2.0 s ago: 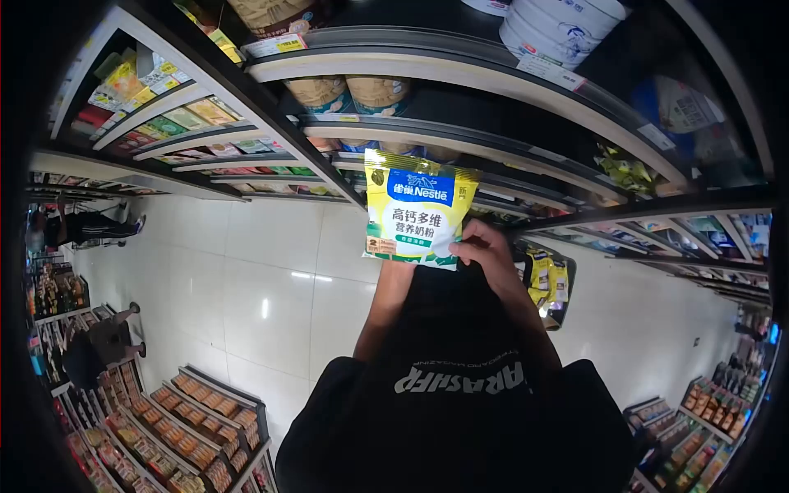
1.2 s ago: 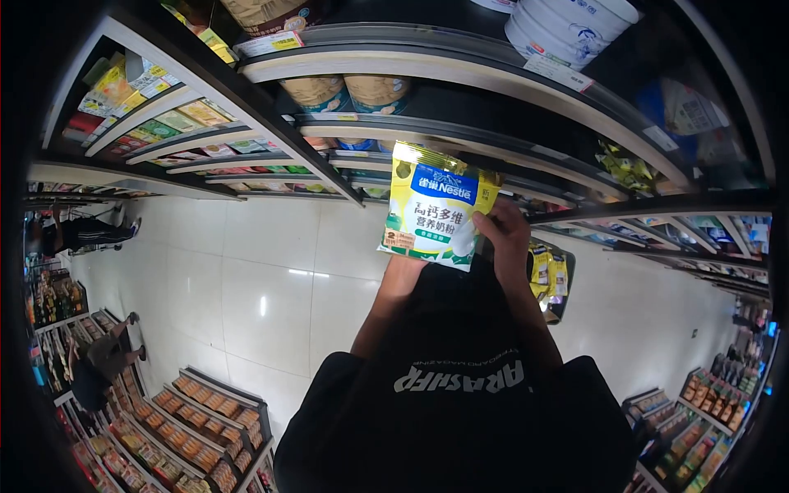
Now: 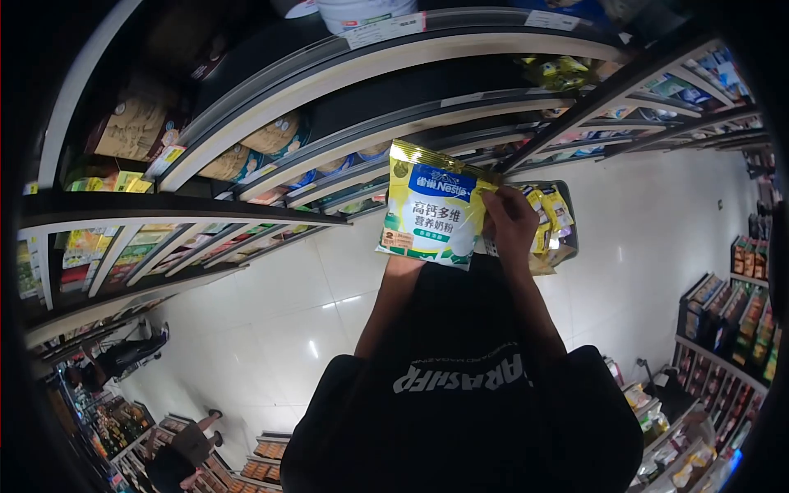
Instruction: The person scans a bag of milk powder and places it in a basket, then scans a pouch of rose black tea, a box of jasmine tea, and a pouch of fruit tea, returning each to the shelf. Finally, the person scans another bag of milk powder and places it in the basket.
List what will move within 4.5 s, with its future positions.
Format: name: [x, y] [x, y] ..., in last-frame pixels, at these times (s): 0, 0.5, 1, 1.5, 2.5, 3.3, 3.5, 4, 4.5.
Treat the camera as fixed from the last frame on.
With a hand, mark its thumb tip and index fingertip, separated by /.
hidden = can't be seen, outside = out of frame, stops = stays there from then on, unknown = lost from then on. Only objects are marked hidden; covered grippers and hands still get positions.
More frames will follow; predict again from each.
yellow Nestle milk powder bag: [436, 207] [457, 248] [465, 241] [544, 226] [542, 236] [537, 242] [548, 245] [599, 250] [578, 246]
black handheld barcode scanner: hidden hidden hidden [484, 207] [477, 220] [473, 228] [456, 225] [413, 224] [411, 224]
left hand: [403, 198]/[426, 189] [426, 216]/[451, 208] [448, 219]/[471, 211] [511, 230]/[499, 215] [499, 249]/[493, 224] [494, 257]/[487, 235] [480, 252]/[470, 231] [438, 244]/[426, 229] [433, 246]/[422, 233]
right hand: [488, 195]/[490, 190] [510, 224]/[506, 217] [523, 248]/[524, 225] [569, 235]/[544, 215] [551, 256]/[540, 239] [550, 249]/[538, 239] [555, 252]/[549, 244] [583, 257]/[599, 254] [531, 266]/[541, 257]

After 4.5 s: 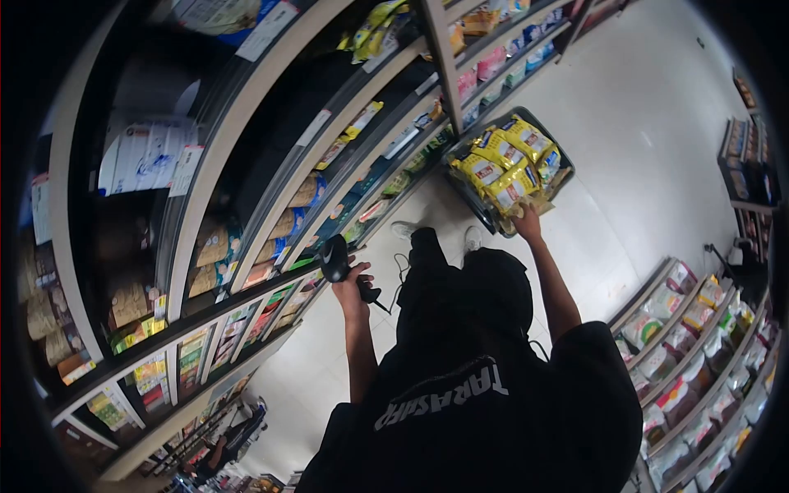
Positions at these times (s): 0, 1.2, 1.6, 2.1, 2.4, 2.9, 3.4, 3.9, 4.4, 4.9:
yellow Nestle milk powder bag: hidden hidden hidden [241, 198] [313, 218] [406, 209] [412, 218] [408, 230] [402, 230] [392, 227]
black handheld barcode scanner: [335, 258] [362, 314] [343, 306] [250, 251] [267, 243] [319, 246] [322, 258] [320, 268] stops
left hand: [362, 266]/[354, 257] [375, 313]/[378, 311] [356, 305]/[359, 301] [259, 250]/[268, 232] [294, 252]/[291, 220] [369, 266]/[352, 224] [376, 271]/[350, 237] [375, 287]/[354, 251] stops
right hand: [512, 217]/[520, 201] [340, 53]/[340, 44] [334, 52]/[333, 44] [264, 164]/[241, 177] [344, 198]/[309, 181] [462, 188]/[435, 184] [449, 188]/[433, 178] [458, 160]/[444, 164] [446, 162]/[442, 159] [442, 190]/[431, 176]

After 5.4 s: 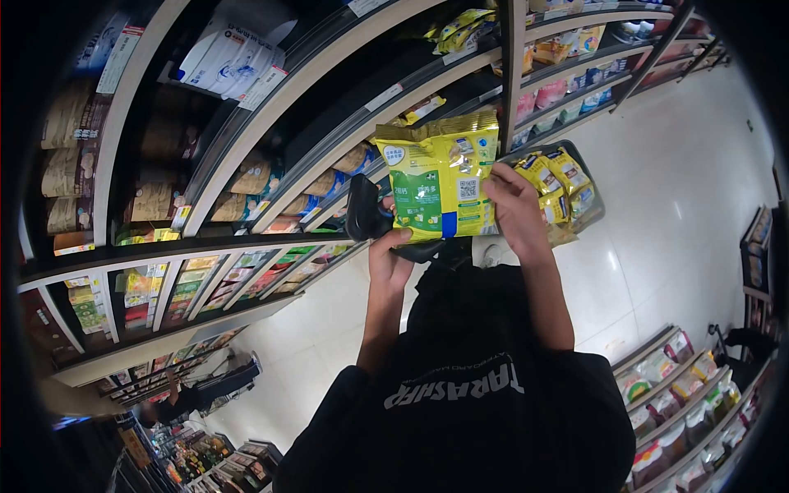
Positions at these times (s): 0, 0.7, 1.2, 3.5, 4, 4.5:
yellow Nestle milk powder bag: [440, 180] [447, 186] [451, 186] [477, 207] [483, 211] [488, 211]
black handheld barcode scanner: [364, 208] [366, 209] [367, 208] [388, 220] [396, 226] [400, 217]
left hand: [406, 235]/[392, 198] [408, 233]/[400, 199] [409, 230]/[401, 196] [426, 238]/[414, 216] [432, 241]/[417, 221] [428, 232]/[415, 220]

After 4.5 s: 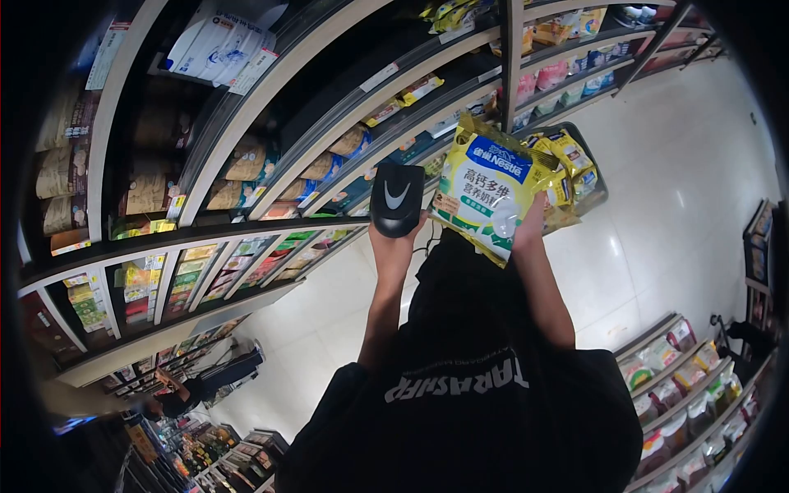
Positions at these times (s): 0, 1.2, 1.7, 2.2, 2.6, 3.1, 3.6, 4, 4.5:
yellow Nestle milk powder bag: [488, 190] [375, 206] [366, 200] [341, 213] [340, 223] [345, 221] [358, 203] [384, 192] [382, 192]
black handheld barcode scanner: [397, 197] hidden [318, 232] [299, 242] [308, 251] [308, 247] [308, 262] [344, 287] [350, 282]
left hand: [426, 211]/[412, 199] [357, 218]/[388, 199] [342, 245]/[339, 231] [324, 246]/[313, 233] [333, 263]/[327, 239] [340, 262]/[331, 244] [330, 281]/[326, 255] [354, 312]/[350, 291] [358, 302]/[351, 290]
right hand: [529, 174]/[504, 163] [391, 208]/[394, 188] [398, 200]/[398, 181] [359, 198]/[348, 189] [358, 207]/[345, 201] [364, 209]/[349, 203] [382, 194]/[362, 186] [406, 185]/[396, 174] [403, 186]/[389, 176]

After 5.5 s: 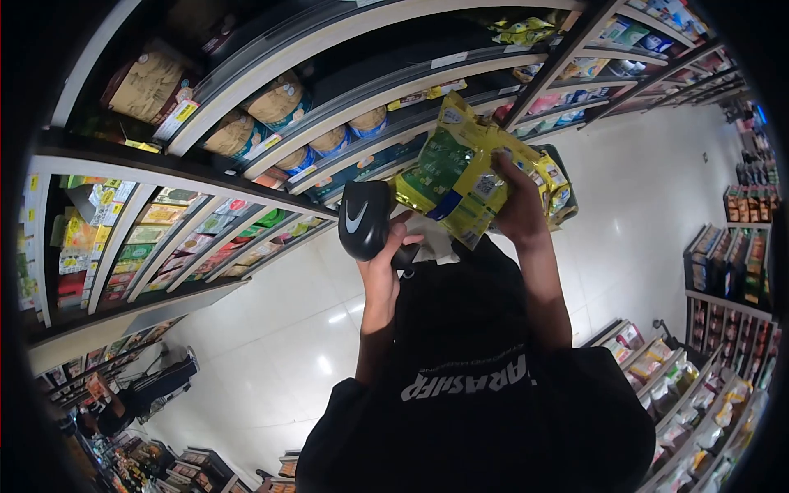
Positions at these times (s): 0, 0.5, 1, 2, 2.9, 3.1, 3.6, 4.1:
yellow Nestle milk powder bag: [464, 173] [501, 204] [594, 218] [562, 183] hidden hidden hidden hidden
black handheld barcode scanner: [365, 218] [389, 215] [443, 176] [455, 172] [407, 363] [392, 362] [381, 403] [395, 416]
dark shopping basket with yellow bags: [551, 187] [551, 187] [551, 187] [556, 169] [529, 187] [522, 195] [494, 216] [444, 235]
left hand: [403, 227]/[384, 200] [419, 228]/[401, 207] [470, 192]/[454, 177] [481, 189]/[473, 187] [426, 361]/[425, 363] [408, 359]/[407, 361] [392, 398]/[394, 398] [404, 409]/[406, 409]
right hand: [500, 158]/[482, 147] [521, 191]/[509, 186] [595, 213]/[596, 215] [524, 204]/[526, 191] [508, 204]/[512, 206] [509, 199]/[515, 196] [486, 205]/[492, 206] [428, 222]/[435, 221]

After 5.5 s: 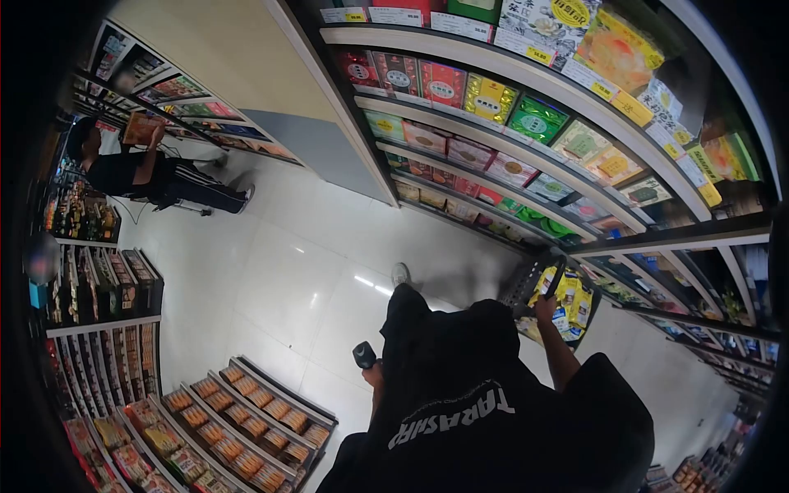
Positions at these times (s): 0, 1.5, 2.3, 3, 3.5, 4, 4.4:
black handheld barcode scanner: [364, 355] [317, 272] [308, 284] [340, 170] [310, 176] stops
dark shopping basket with yellow bags: [557, 302] [399, 230] stops
pink and white rose black tea pouch: [509, 171] [509, 171] [512, 167] [430, 212] [412, 182] [411, 175] [412, 175]
left hand: [377, 360]/[376, 364] [327, 283]/[326, 285] [319, 294]/[319, 295] [340, 189]/[358, 169] [330, 204]/[332, 173] stops
right hand: [539, 292]/[542, 294] [476, 177]/[481, 158] [478, 164]/[479, 157] [429, 159]/[430, 163] [400, 163]/[405, 155] [390, 176]/[389, 175] [389, 173]/[388, 172]

